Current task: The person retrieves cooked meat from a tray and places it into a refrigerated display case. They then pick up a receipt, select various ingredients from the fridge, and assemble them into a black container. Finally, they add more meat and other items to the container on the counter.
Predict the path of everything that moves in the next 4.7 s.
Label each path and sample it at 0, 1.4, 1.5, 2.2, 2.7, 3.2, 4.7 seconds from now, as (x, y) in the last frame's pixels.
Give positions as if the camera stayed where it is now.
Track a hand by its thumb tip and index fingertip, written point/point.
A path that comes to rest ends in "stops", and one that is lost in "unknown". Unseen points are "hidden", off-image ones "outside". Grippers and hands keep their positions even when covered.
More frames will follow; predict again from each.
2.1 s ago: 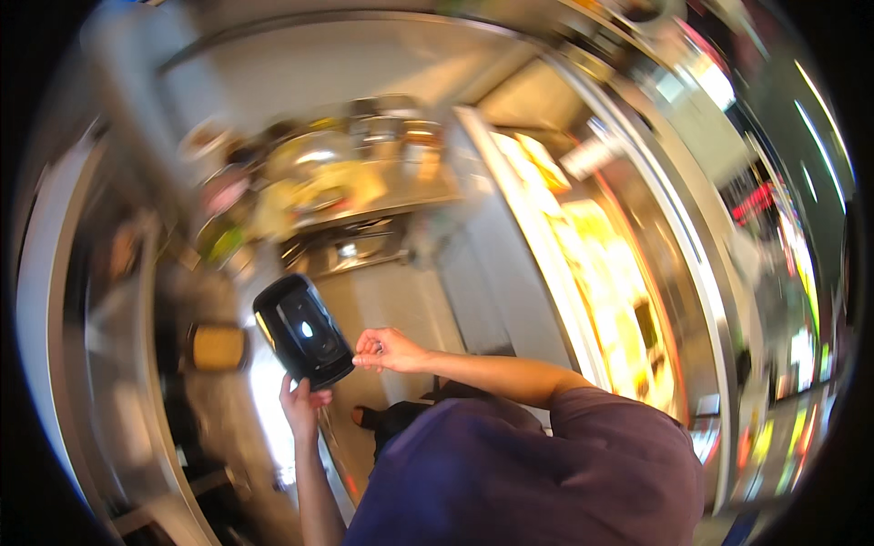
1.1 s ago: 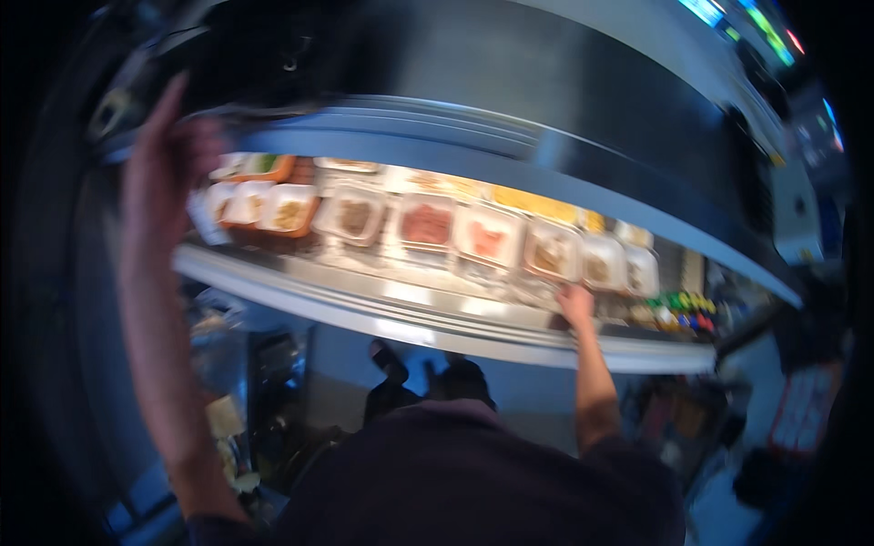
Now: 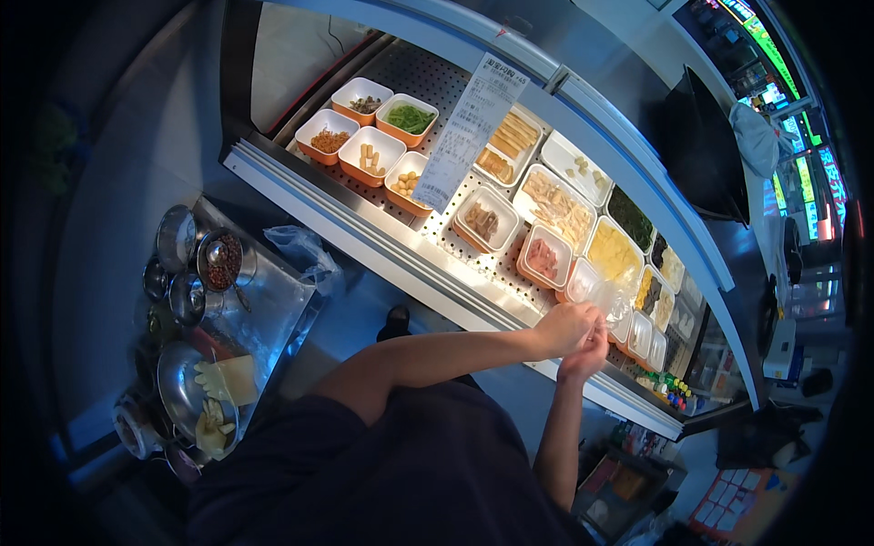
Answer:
handful of beige food rolls: hidden hidden hidden (541, 189) (553, 193) (546, 198) (582, 258)
left hand: (588, 332)/(591, 324) (581, 363)/(582, 362) (581, 364)/(582, 363) (454, 250)/(455, 243) (426, 251)/(428, 248) (428, 253)/(429, 248) (440, 253)/(441, 250)
right hand: (603, 328)/(594, 314) (615, 291)/(590, 265) (615, 287)/(589, 264) (533, 195)/(536, 189) (553, 196)/(552, 186) (545, 203)/(541, 200) (569, 265)/(574, 238)

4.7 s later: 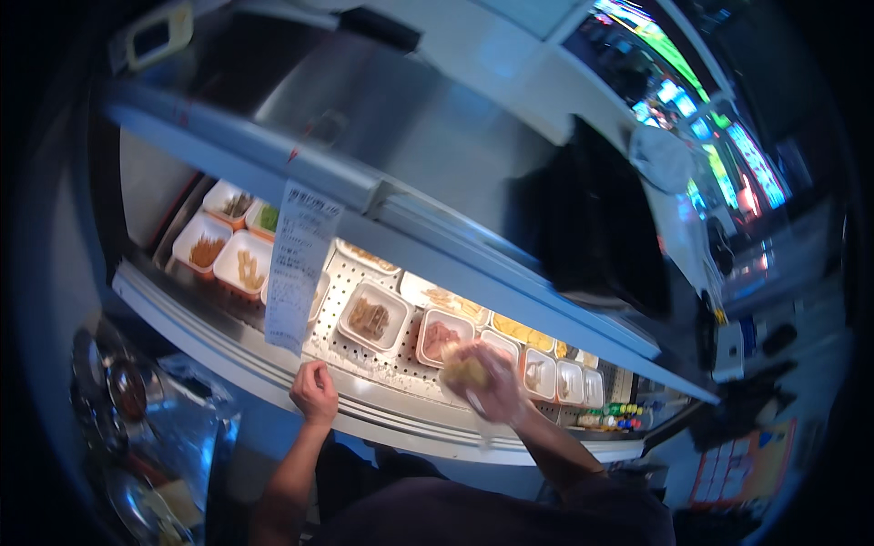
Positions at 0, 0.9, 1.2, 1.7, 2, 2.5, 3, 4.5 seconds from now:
black takeaway container: (609, 225) (662, 244) (585, 469) (413, 401) (398, 399) (394, 404) (397, 411) (394, 412)
handful of beige food rolls: (464, 371) (643, 246) (566, 470) (404, 397) (388, 397) (384, 401) stops
left hand: (325, 369)/(326, 365) (623, 255)/(615, 274) (523, 459)/(540, 446) (368, 426)/(373, 401) (355, 429)/(357, 404) (350, 433)/(351, 413) (351, 430)/(351, 416) (346, 436)/(347, 418)
right hand: (451, 381)/(451, 351) (646, 430)/(657, 408) (549, 461)/(554, 459) (501, 443)/(508, 437) (493, 390)/(506, 385) (485, 390)/(498, 385) (481, 389)/(496, 385) (475, 391)/(491, 385)

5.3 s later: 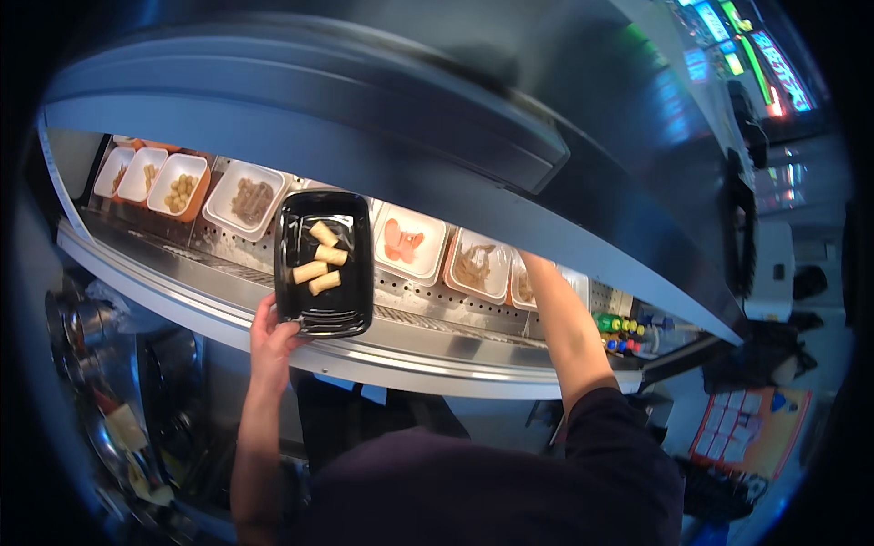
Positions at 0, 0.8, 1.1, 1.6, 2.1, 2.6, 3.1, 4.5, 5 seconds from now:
black takeaway container: (324, 263) (423, 237) (456, 231) (459, 237) (447, 265) (414, 269) (410, 260) (331, 481) (274, 481)
handful of beige food rolls: (321, 259) (415, 239) (447, 231) (447, 243) (440, 276) (405, 265) (410, 265) (334, 498) (281, 502)
yellow potato slices: hidden hidden (488, 210) (470, 230) (452, 244) (426, 233) (403, 224) (311, 465) (252, 461)
handful of white food pieces: hidden hidden hidden hidden (574, 177) (574, 177) (568, 168) (325, 489) (278, 480)
left hand: (294, 326)/(285, 291) (396, 284)/(381, 257) (428, 268)/(417, 242) (430, 283)/(419, 250) (418, 310)/(406, 274) (394, 320)/(359, 296) (398, 316)/(364, 291) (363, 456)/(327, 433) (322, 491)/(289, 472)
right hand: (514, 218)/(521, 213) (502, 187)/(508, 175) (492, 191)/(501, 176) (472, 211)/(465, 184) (563, 241)/(564, 237) (574, 179)/(576, 175) (573, 183)/(572, 177) (396, 410)/(382, 385) (351, 408)/(339, 397)

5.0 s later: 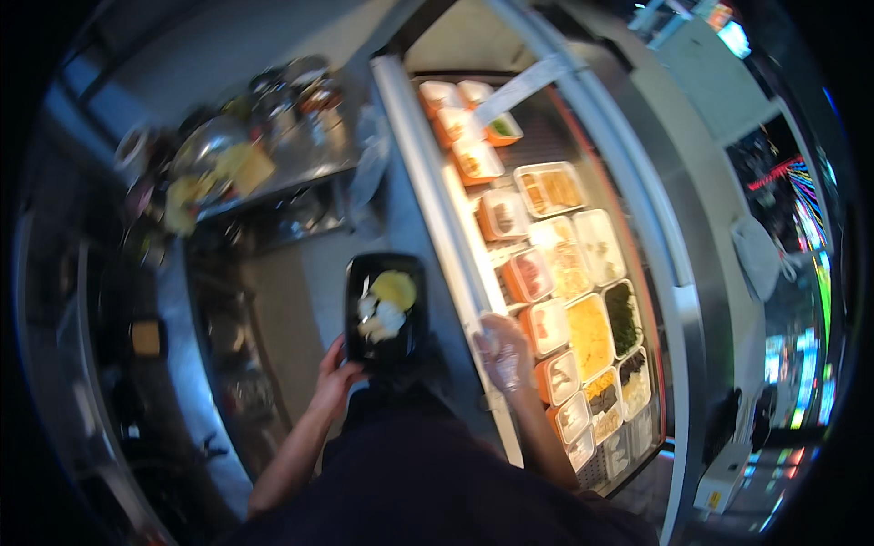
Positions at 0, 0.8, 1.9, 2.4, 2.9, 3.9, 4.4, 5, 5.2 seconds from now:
black takeaway container: (385, 313) (277, 304) (156, 410) stops
handful of beige food rolls: (370, 325) (279, 319) (167, 414) stops
yellow potato slices: (393, 289) (282, 278) (156, 405) stops
handful of white food pieces: (382, 317) (284, 302) (166, 405) stops
black meat tray: hidden (55, 280) (55, 280) hidden hidden (54, 278) (74, 384) (109, 423) (136, 476)
clear plastic lid: hidden (51, 280) (51, 280) hidden hidden (56, 273) (86, 371) (128, 405) (152, 451)
pile of cooked meat: hidden (55, 281) (55, 281) hidden hidden (57, 278) (74, 386) (110, 427) (137, 479)
left hand: (358, 366)/(348, 333) (293, 353)/(278, 326) (259, 289)/(261, 283) (338, 234)/(337, 235) (376, 280)/(373, 268) (186, 426)/(184, 421) (102, 398)/(92, 360) (129, 407)/(122, 386) (155, 451)/(145, 436)
right hand: (483, 335)/(489, 323) (436, 282)/(437, 274) (281, 253)/(261, 272) (432, 266)/(403, 260) (533, 317)/(533, 313) (74, 256)/(75, 262) (111, 338)/(108, 334) (109, 407)/(109, 415) (131, 459)/(134, 470)

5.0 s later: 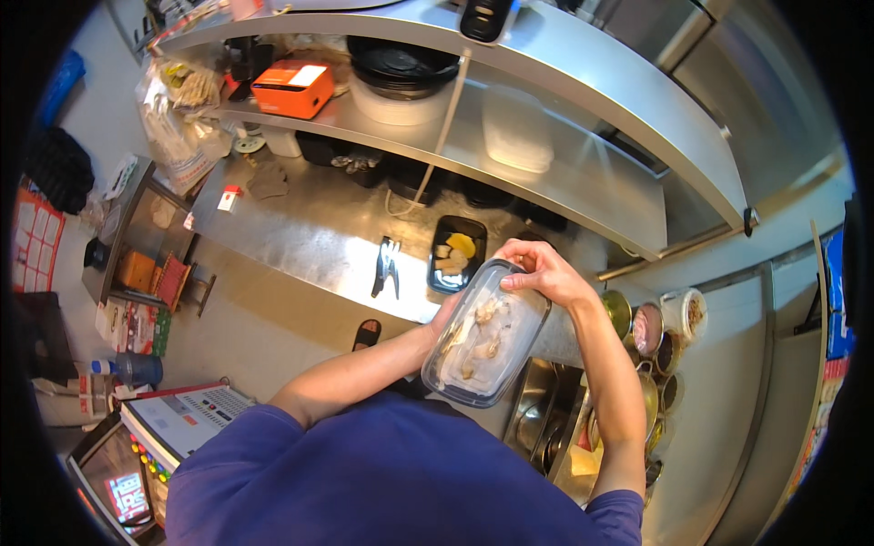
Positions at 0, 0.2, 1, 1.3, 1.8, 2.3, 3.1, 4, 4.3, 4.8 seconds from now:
black meat tray: (486, 334) (401, 302) (278, 207) (296, 220) (371, 256) (428, 256) (505, 295) (503, 252) (515, 273) (532, 271)
clear plastic lid: (486, 332) (414, 305) (302, 227) (319, 242) (385, 263) (550, 154) (516, 139) stops
pile of cooked meat: (482, 337) (392, 302) (268, 201) (282, 208) (354, 245) (424, 252) (503, 289) (460, 255) (462, 259) (452, 262)
left hand: (484, 288)/(509, 297) (422, 269)/(444, 273) (328, 214)/(348, 233) (348, 222)/(366, 248) (411, 234)/(433, 266) (437, 231)/(466, 250) (442, 259)/(443, 261) (446, 287)/(439, 280) (440, 290)/(435, 282) (391, 286)/(389, 282)
right hand: (502, 287)/(496, 267) (431, 262)/(417, 243) (311, 187)/(313, 175) (333, 202)/(334, 177) (429, 251)/(447, 262) (574, 190)/(583, 186) (514, 340)/(516, 324) (510, 297)/(520, 265) (518, 313)/(524, 299) (535, 304)/(534, 300)

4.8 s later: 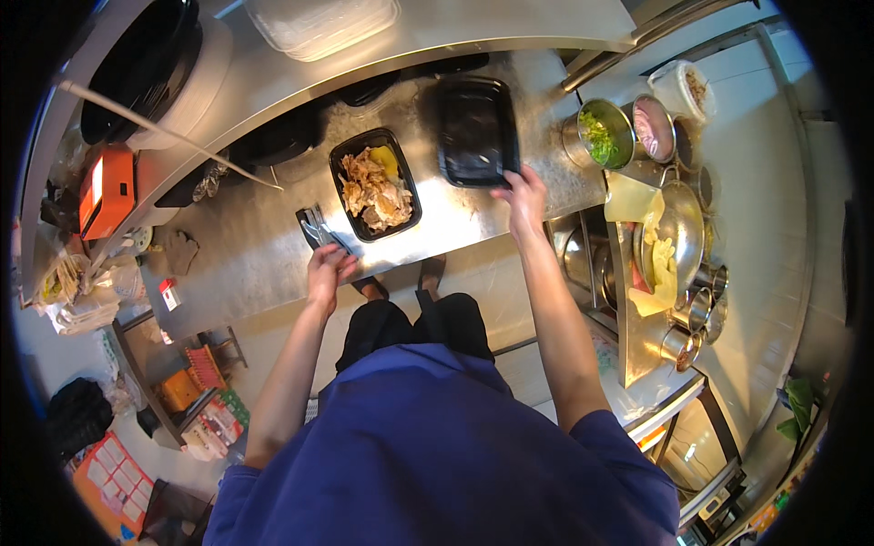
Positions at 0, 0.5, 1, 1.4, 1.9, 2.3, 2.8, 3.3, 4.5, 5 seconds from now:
black meat tray: (477, 131) (462, 66) (462, 66) (462, 66) (462, 66) (462, 66) hidden hidden hidden hidden
left hand: (340, 252)/(337, 247) (332, 290)/(329, 283) (338, 318)/(336, 313) (341, 297)/(341, 292) (343, 303)/(341, 296) (351, 297)/(349, 291) (349, 277)/(349, 265) (254, 390)/(251, 384) (135, 326)/(135, 323) (121, 253)/(124, 247)
right hand: (503, 170)/(501, 164) (403, 82)/(409, 84) (458, 63)/(476, 67) (348, 101)/(355, 83) (404, 114)/(406, 101) (508, 168)/(514, 163) (451, 227)/(453, 227) (261, 301)/(263, 286) (238, 332)/(251, 324) (205, 333)/(212, 332)

